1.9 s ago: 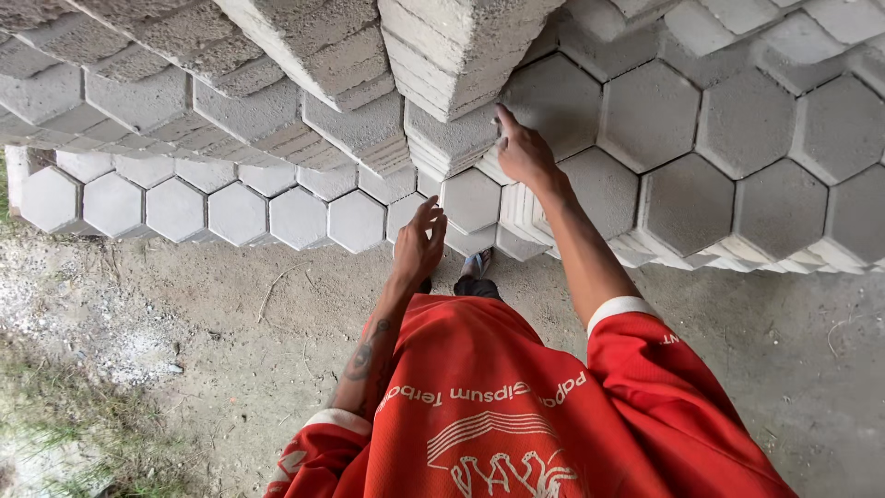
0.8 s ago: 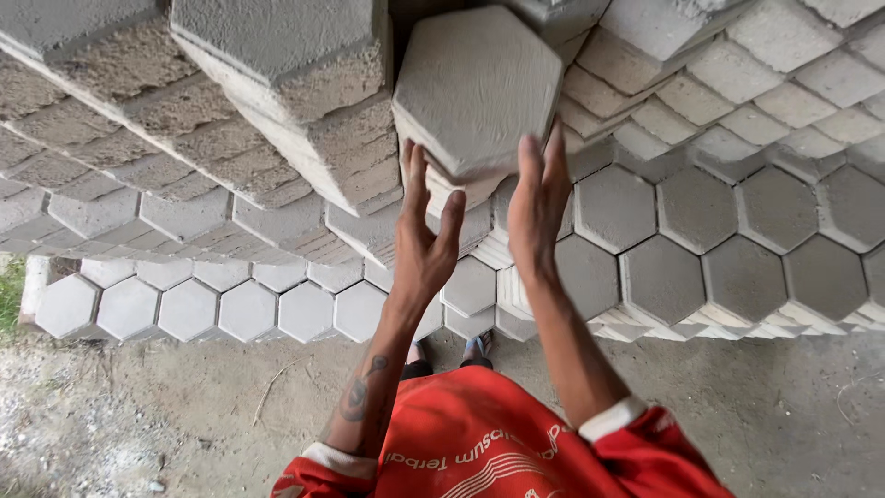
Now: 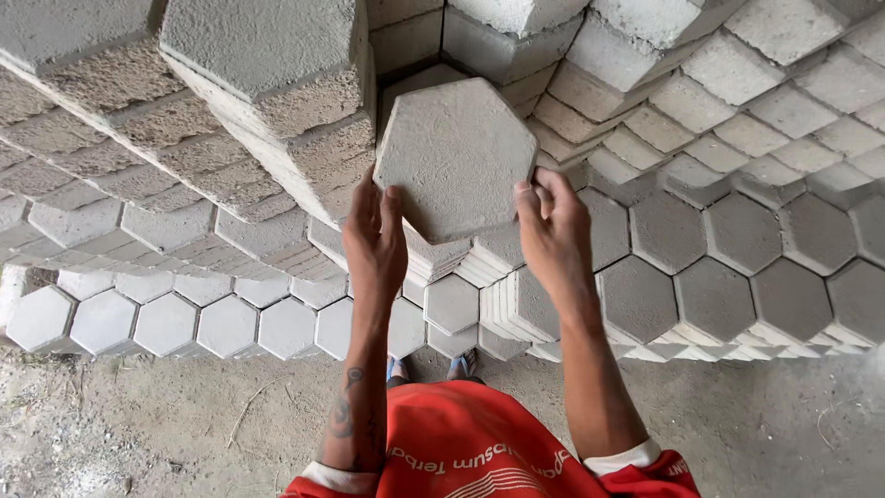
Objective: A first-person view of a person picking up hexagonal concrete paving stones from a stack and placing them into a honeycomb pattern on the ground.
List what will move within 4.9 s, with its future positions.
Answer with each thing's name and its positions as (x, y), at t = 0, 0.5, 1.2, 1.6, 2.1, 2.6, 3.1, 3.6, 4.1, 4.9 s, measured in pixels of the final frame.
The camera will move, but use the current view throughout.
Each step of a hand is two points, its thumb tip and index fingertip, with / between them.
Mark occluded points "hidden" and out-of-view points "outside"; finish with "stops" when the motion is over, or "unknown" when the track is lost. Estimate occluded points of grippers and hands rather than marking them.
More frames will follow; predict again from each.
hexagonal concrete paver: (455, 159) (467, 174) (459, 331) (454, 333) (454, 308) (456, 305) (461, 299) stops
hexagonal concrete paver: (422, 80) (422, 80) (422, 80) (422, 80) (422, 80) (422, 80) (422, 80) (422, 80) (420, 151) (448, 164)
left hand: (394, 183)/(374, 161) (407, 211)/(373, 166) (420, 328)/(414, 308) (435, 315)/(432, 303) (438, 300)/(432, 284) (437, 301)/(435, 300) (434, 305)/(432, 304) (395, 228)/(404, 219) (375, 203)/(370, 180) (413, 199)/(391, 193)
right hand: (524, 191)/(526, 176) (512, 183)/(535, 155) (499, 332)/(511, 324) (483, 330)/(491, 332) (476, 310)/(484, 310) (475, 313)/(472, 320) (473, 305)/(486, 317) (505, 171)/(513, 170) (451, 189)/(482, 196) (485, 119)/(492, 114)

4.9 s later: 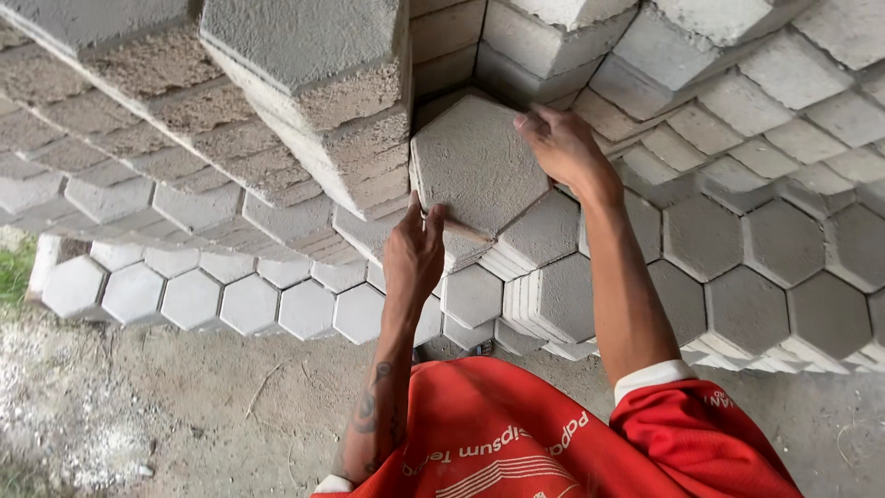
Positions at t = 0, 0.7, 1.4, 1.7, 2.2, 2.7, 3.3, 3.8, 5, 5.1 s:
hexagonal concrete paver: (478, 165) (488, 213) (472, 329) (480, 308) (478, 302) (483, 295) stops
hexagonal concrete paver: hidden (469, 160) (469, 160) (469, 160) (469, 160) (469, 160) (469, 160) (469, 160) (475, 194) (475, 200)
left hand: (439, 202)/(415, 191) (428, 231)/(415, 201) (444, 324)/(440, 309) (459, 298)/(456, 287) (452, 302)/(446, 312) (455, 294)/(454, 300) (432, 294)/(437, 294) (425, 232)/(432, 218) (425, 216)/(415, 204) (427, 218)/(416, 204)
right hand: (521, 117)/(527, 111) (547, 223)/(557, 199) (497, 343)/(505, 339) (502, 324)/(509, 320) (493, 320)/(489, 323) (500, 316)/(496, 320) (499, 301)/(497, 300) (512, 166)/(526, 159) (519, 165)/(519, 168) (526, 177)/(537, 177)

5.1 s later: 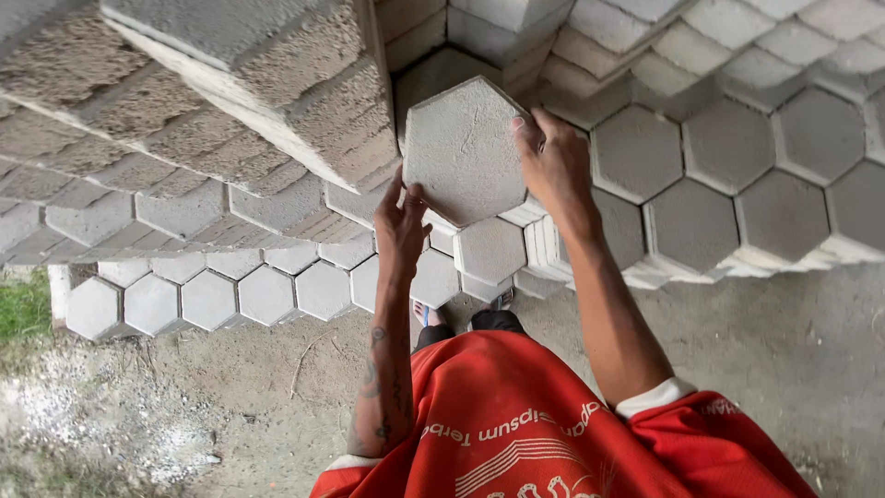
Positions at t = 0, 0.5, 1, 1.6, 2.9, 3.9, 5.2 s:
hexagonal concrete paver: (466, 152) (489, 262) (491, 273) (492, 260) (483, 242) (483, 242) hidden
hexagonal concrete paver: (436, 73) (436, 73) (436, 73) (436, 73) (444, 103) (455, 185) (504, 251)
left hand: (416, 183)/(401, 168) (450, 273)/(435, 247) (470, 265)/(459, 249) (456, 273)/(460, 275) (423, 176)/(422, 170) (410, 207)/(398, 185) (465, 261)/(464, 270)
right hand: (520, 116)/(533, 113) (526, 272)/(544, 252) (521, 279)/(529, 278) (511, 279)/(517, 286) (489, 124)/(486, 137) (501, 183)/(511, 161) (523, 274)/(524, 278)

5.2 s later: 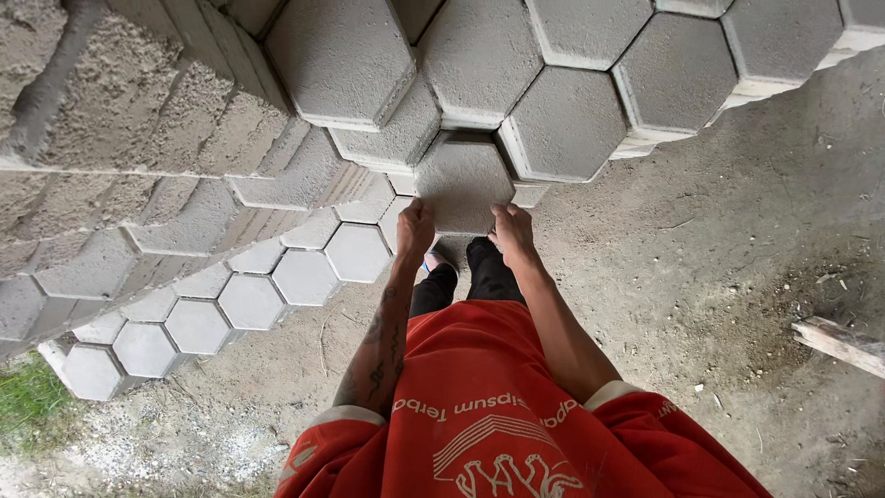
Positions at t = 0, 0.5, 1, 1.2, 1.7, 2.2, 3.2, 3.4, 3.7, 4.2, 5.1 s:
hexagonal concrete paver: (463, 187) (463, 174) (450, 169) (450, 169) (450, 169) (450, 169) (450, 169) (450, 169) hidden hidden hidden
hexagonal concrete paver: (339, 55) (339, 55) (339, 55) (339, 55) (364, 115) (372, 121) (472, 204) (474, 203) (470, 172) (465, 170) (459, 183)
left hand: (428, 209)/(431, 218) (426, 191)/(432, 200) (403, 182)/(415, 190) (378, 161)/(396, 171) (328, 158)/(305, 147) (338, 159)/(319, 157) (436, 210)/(419, 190) (427, 227)/(436, 230) (426, 199)/(436, 204) (420, 188)/(410, 182) outside
right hand: (494, 204)/(498, 205) (490, 198)/(501, 197) (443, 96)/(452, 113) (383, 47)/(401, 73) (407, 194)/(419, 205) (401, 99)/(424, 72) (507, 224)/(528, 207) (513, 228)/(515, 221) (511, 192)/(507, 195) (509, 190)/(509, 202) (299, 216)/(314, 195)

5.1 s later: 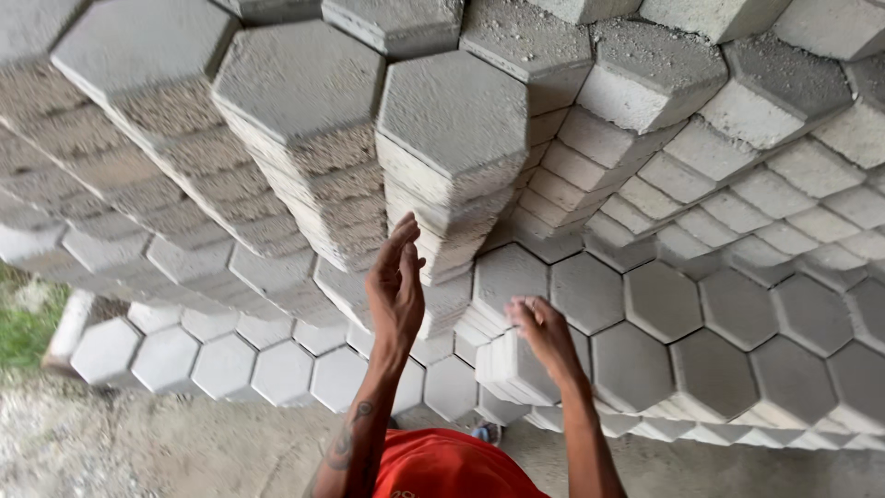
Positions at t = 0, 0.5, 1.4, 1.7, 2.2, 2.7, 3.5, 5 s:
hexagonal concrete paver: (454, 111) (448, 119) (454, 183) (455, 185) (443, 255) (442, 388) (452, 369) (457, 357)
left hand: (409, 246)/(415, 223) (376, 211)/(371, 166) (388, 206)/(363, 177) (373, 216)/(361, 180) (362, 273)/(355, 229) (416, 370)/(413, 348) (442, 357)/(435, 344) (397, 397)/(401, 395)
right hand: (518, 303)/(513, 300) (508, 153)/(516, 139) (501, 161)/(540, 137) (490, 159)/(526, 142) (483, 283)/(508, 254) (470, 403)/(487, 396) (471, 382)/(485, 376) (451, 401)/(448, 395)

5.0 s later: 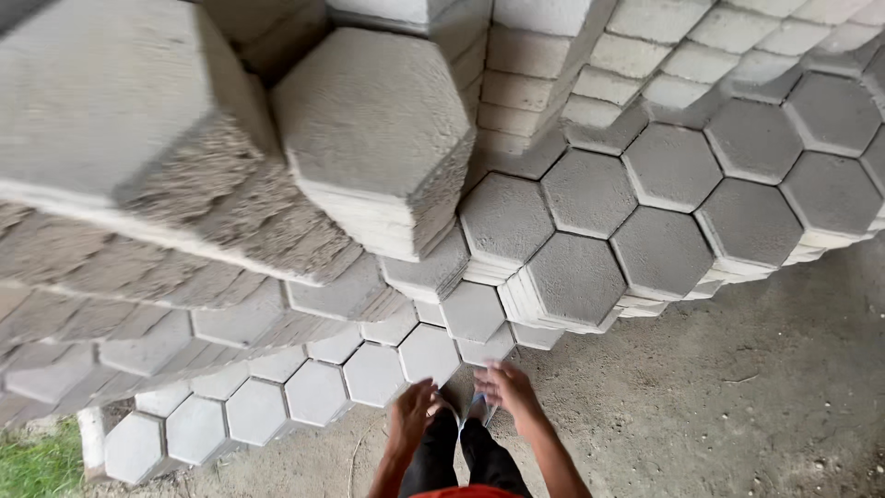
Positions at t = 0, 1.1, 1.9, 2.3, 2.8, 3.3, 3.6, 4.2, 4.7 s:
hexagonal concrete paver: (371, 113) (400, 167) (392, 175) (401, 191) (466, 343) (474, 320) (475, 312) (479, 301) (478, 296)
left hand: (430, 387)/(434, 379) (304, 269)/(262, 239) (332, 277)/(318, 266) (331, 296)/(313, 267) (422, 351)/(409, 327) (452, 319)/(443, 308) (456, 313)/(445, 301) (448, 314)/(450, 321) (441, 332)/(442, 328)
right hand: (488, 370)/(482, 362) (465, 259)/(455, 257) (421, 124)/(415, 101) (444, 201)/(449, 137) (501, 357)/(524, 333) (495, 328)/(508, 321) (496, 321)/(506, 313) (498, 310)/(505, 316) (487, 333)/(495, 332)

